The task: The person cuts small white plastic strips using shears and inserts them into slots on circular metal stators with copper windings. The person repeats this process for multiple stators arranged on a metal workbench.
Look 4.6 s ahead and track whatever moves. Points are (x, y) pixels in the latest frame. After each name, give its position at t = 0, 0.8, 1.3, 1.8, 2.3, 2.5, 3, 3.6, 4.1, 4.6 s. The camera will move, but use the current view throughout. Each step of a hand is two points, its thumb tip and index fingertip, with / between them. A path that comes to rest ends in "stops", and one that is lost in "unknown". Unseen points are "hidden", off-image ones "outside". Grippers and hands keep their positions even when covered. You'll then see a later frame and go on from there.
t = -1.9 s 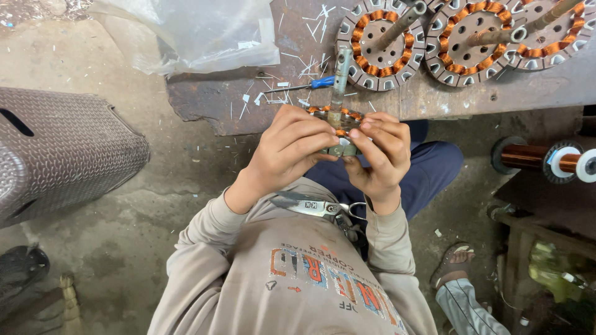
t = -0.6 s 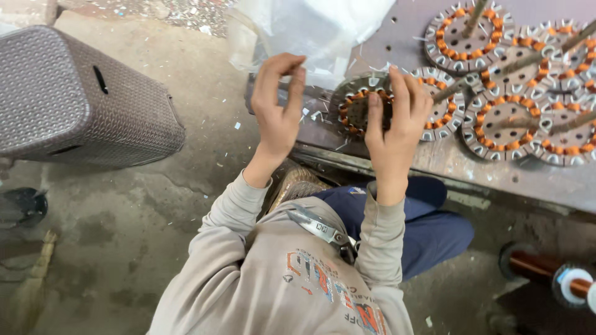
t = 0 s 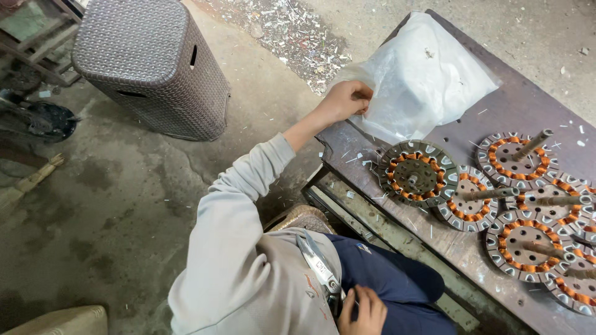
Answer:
large metal shears: (329, 279) (347, 263) (328, 204) (322, 191) (325, 187) (326, 187) (330, 189) (335, 191) stops
translucent plastic bag: (419, 79) (424, 81) (400, 105) (406, 77) (418, 71) (425, 71) (399, 96) (389, 114) stops
left hand: (366, 103)/(372, 94) (412, 105)/(408, 93) (410, 106)/(413, 83) (409, 70)/(406, 61) (388, 95)/(388, 85) (395, 100)/(393, 92) (370, 106)/(371, 103) (348, 166)/(350, 156) stops
right hand: (351, 288)/(358, 283) (345, 285)/(358, 282) (313, 216)/(319, 217) (315, 218)/(329, 209) (318, 217)/(332, 206) (317, 218)/(334, 203) (320, 218)/(333, 202) (320, 213)/(331, 205) (318, 204)/(334, 213) (328, 205)/(335, 206)

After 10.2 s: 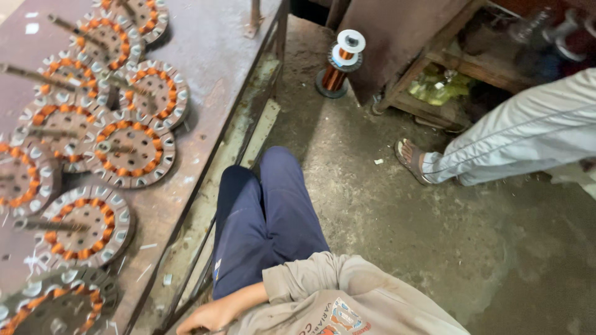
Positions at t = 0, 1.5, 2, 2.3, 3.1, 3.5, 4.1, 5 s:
left hand: (140, 287)/(131, 284) outside outside outside outside outside outside outside

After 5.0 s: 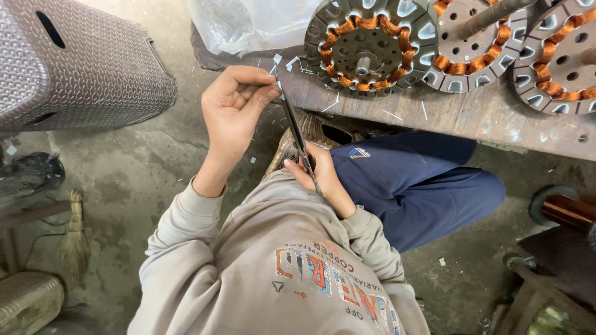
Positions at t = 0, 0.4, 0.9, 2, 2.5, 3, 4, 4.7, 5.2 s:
large metal shears: (298, 138) (295, 132) (300, 135) (300, 130) (351, 222) (356, 227) stops
small white plastic strip: (277, 86) (270, 83) (267, 91) (270, 96) (317, 129) (386, 187) (396, 207) (378, 208) (372, 118)
left hand: (272, 91)/(266, 79) (270, 89)/(265, 70) (273, 96)/(269, 77) (273, 102)/(267, 90) (308, 134)/(308, 121) (373, 190)/(379, 175) (381, 207)/(388, 197) (372, 205)/(361, 199) (339, 94)/(339, 66)
right hand: (287, 164)/(297, 163) (287, 162)/(299, 162) (284, 160)/(303, 157) (294, 151)/(313, 160) (361, 251)/(373, 231) (389, 198)/(393, 189) (398, 219)/(405, 214) (378, 217)/(384, 207) (368, 130)/(383, 124)

